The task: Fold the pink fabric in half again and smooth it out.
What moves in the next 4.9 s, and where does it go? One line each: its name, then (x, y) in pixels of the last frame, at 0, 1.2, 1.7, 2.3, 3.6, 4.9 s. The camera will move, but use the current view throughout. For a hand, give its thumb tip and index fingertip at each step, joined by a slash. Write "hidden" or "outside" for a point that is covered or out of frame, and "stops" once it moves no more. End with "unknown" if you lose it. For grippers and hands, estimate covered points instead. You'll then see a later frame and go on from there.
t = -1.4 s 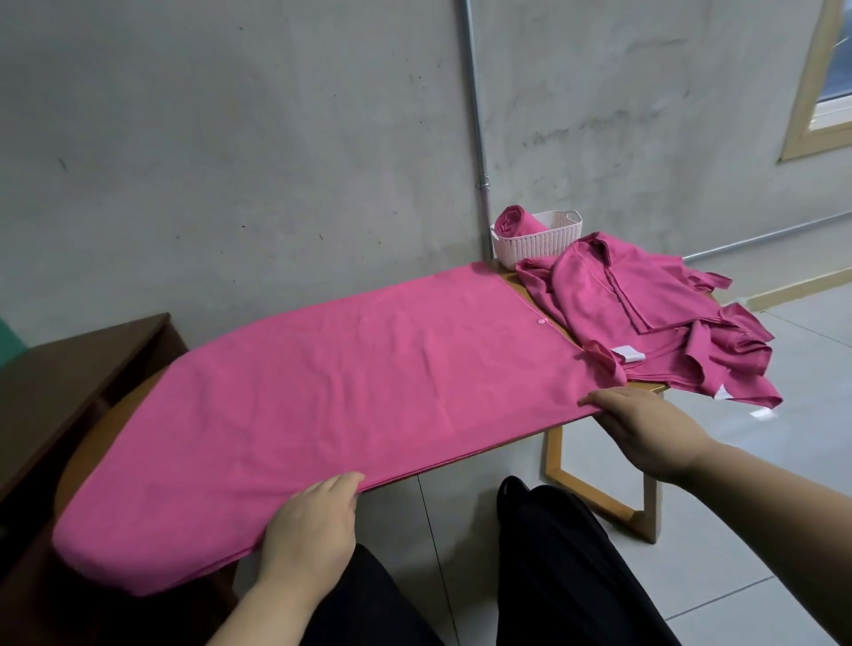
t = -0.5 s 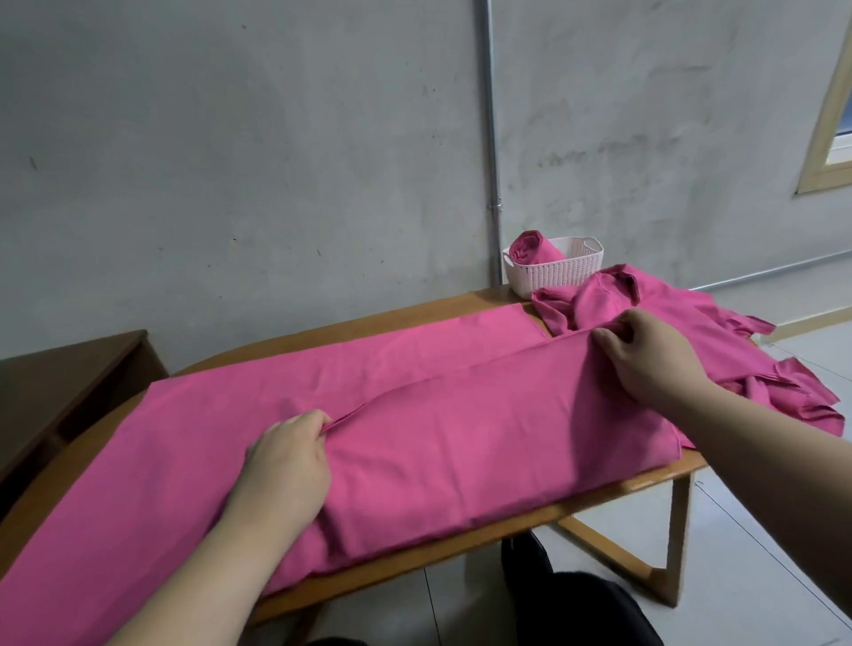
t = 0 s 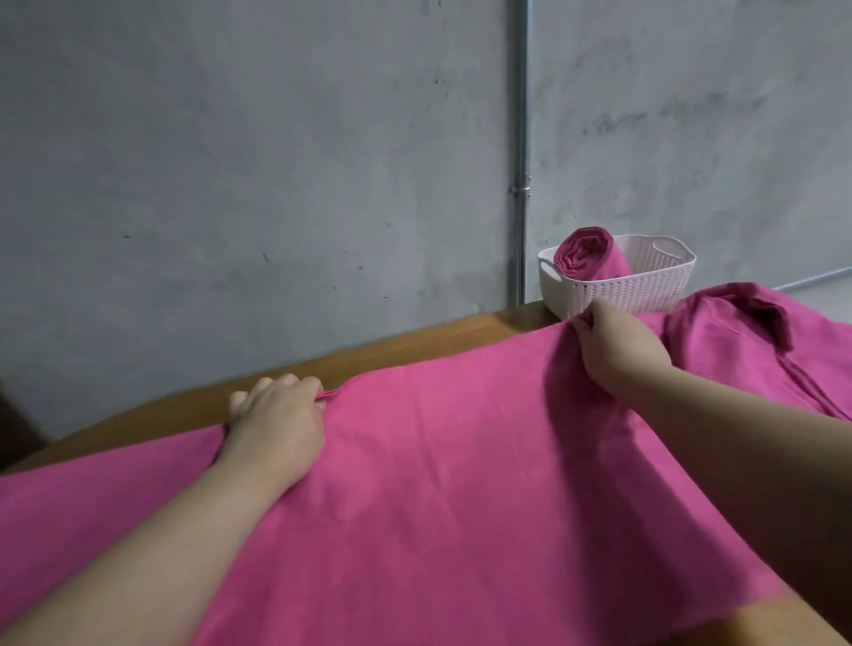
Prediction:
pink fabric with strap and white tag: (339, 499) (348, 478) (352, 483) (354, 482) (317, 497) (296, 496)
left hand: (318, 392)/(315, 397) (314, 398)/(314, 406) (314, 398)/(315, 402) (318, 397)/(318, 405) (285, 412)/(286, 414) (233, 405)/(231, 409)
right hand: (578, 318)/(589, 330) (568, 334)/(567, 334) (546, 319)/(542, 315) (470, 364)/(497, 332) (349, 385)/(351, 381) (340, 390)/(355, 388)

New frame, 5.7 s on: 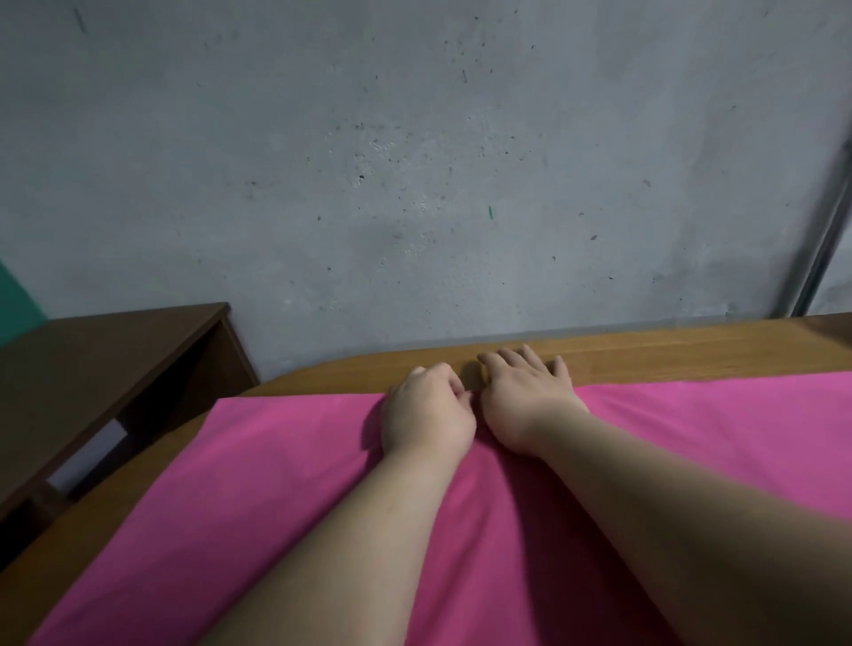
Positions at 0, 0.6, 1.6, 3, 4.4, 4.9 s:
pink fabric with strap and white tag: (493, 506) (483, 497) (430, 495) (415, 500) (425, 498) (429, 509)
left hand: (461, 387)/(460, 392) (339, 403)/(344, 400) (217, 420)/(232, 419) (182, 403)/(182, 420) (319, 438)/(316, 392) (308, 428)/(294, 384)
right hand: (484, 383)/(481, 351) (489, 383)/(472, 377) (354, 390)/(366, 384) (353, 389)/(363, 383) (365, 383)/(362, 387) (364, 409)/(373, 390)

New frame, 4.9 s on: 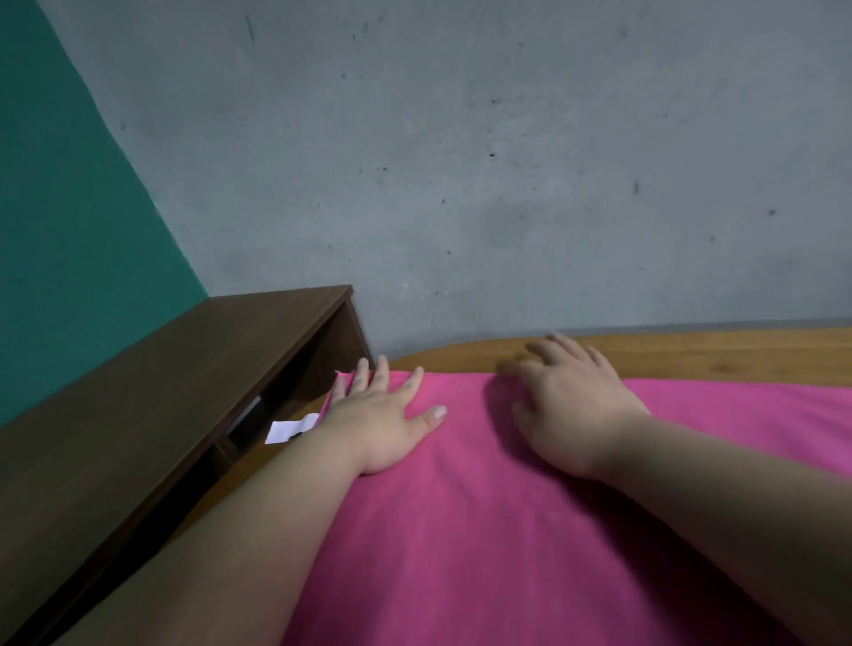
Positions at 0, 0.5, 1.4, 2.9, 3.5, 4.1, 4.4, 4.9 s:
pink fabric with strap and white tag: (572, 506) (677, 546) outside outside outside (811, 622) (790, 630) outside
left hand: (442, 408)/(424, 364) (625, 445)/(600, 389) outside outside outside (594, 631)/(568, 527) (464, 617)/(427, 520) (328, 607)/(294, 524)
right hand: (506, 393)/(508, 375) (771, 454)/(775, 394) outside outside outside outside/(692, 548) outside/(549, 555) outside/(490, 555)

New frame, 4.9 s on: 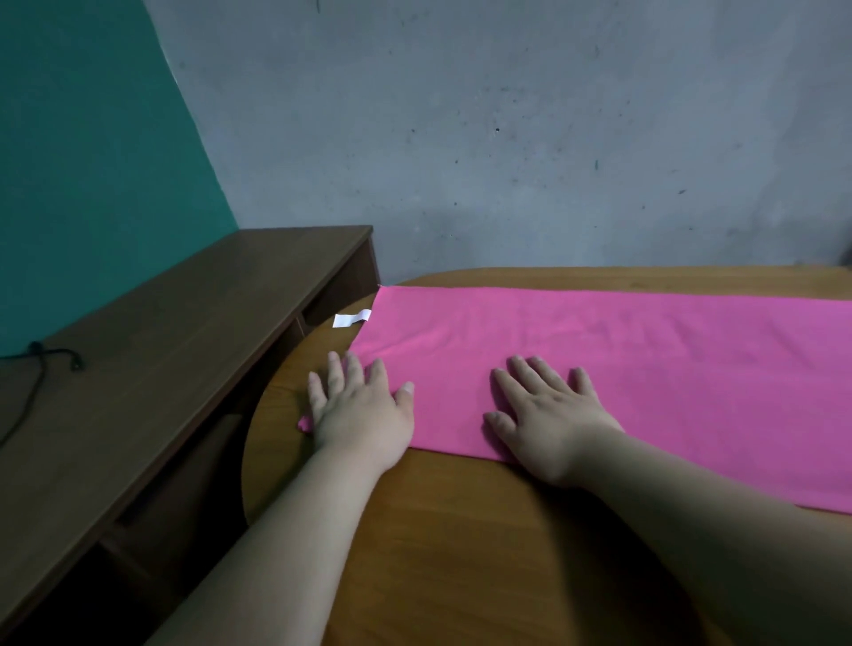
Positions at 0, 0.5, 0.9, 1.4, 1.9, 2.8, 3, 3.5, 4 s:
pink fabric with strap and white tag: (612, 373) (674, 381) (718, 394) outside (813, 637) (734, 469) (690, 438) (676, 437) (740, 439)
left hand: (409, 376)/(376, 348) (708, 474)/(662, 404) (835, 553)/(760, 450) outside/(835, 591) outside (686, 395)/(697, 382) (676, 362)/(671, 363) (672, 376)/(663, 377) (814, 416)/(821, 397)
right hand: (488, 406)/(495, 360) (751, 456)/(727, 418) outside outside outside outside outside outside outside

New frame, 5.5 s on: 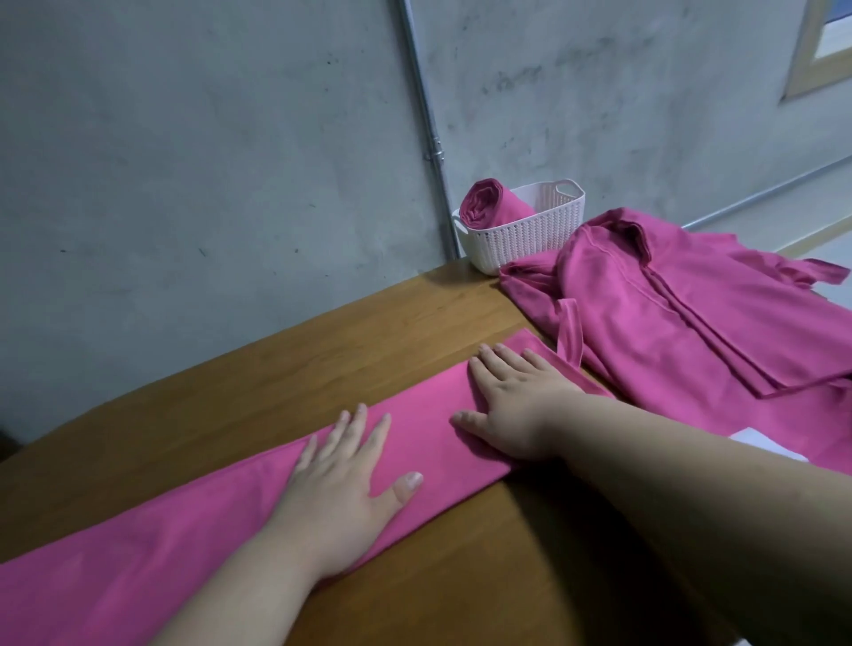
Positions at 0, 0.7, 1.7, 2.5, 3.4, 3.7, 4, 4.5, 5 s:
pink fabric with strap and white tag: (300, 506) (246, 544) (250, 534) (220, 548) (188, 559) (162, 564) (151, 570) (124, 584) (165, 572)
left hand: (417, 474)/(392, 407) (283, 503)/(268, 443) (192, 475)/(190, 487) (25, 553)/(17, 573) outside/(21, 556) outside outside outside outside
right hand: (454, 409)/(473, 350) (382, 416)/(406, 371) (350, 410)/(373, 408) (197, 497)/(220, 465) (33, 603)/(59, 529) outside outside outside outside/(32, 572)

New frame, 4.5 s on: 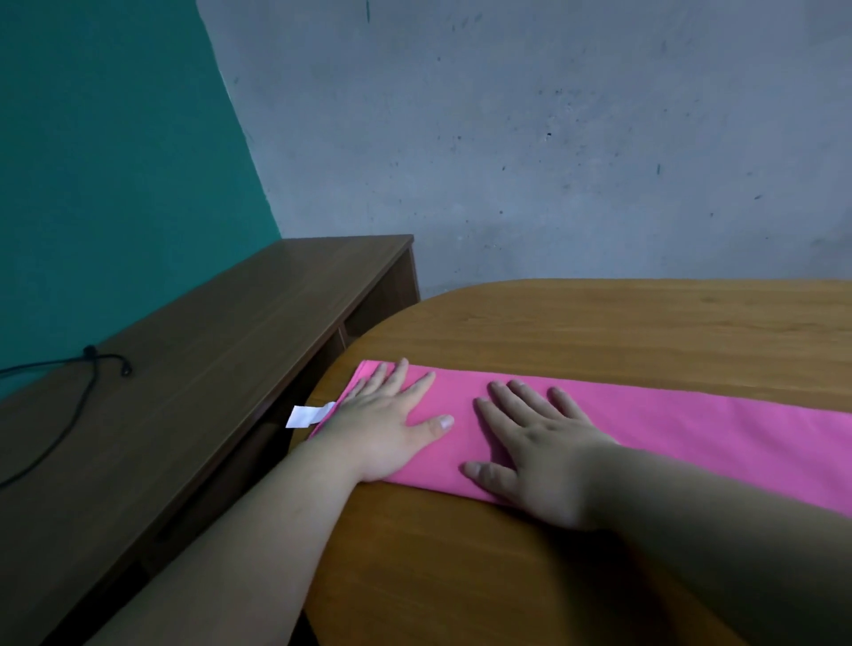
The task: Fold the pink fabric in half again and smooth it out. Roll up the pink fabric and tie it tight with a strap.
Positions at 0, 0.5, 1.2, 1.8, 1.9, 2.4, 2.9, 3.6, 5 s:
pink fabric with strap and white tag: (686, 456) (713, 467) (747, 475) (776, 486) (776, 484) (839, 496) outside outside hidden
left hand: (452, 416)/(435, 366) (478, 423)/(461, 380) (720, 454)/(679, 395) outside outside outside outside unknown
right hand: (464, 463)/(477, 391) (566, 464)/(568, 393) (773, 467)/(779, 401) outside outside outside outside unknown

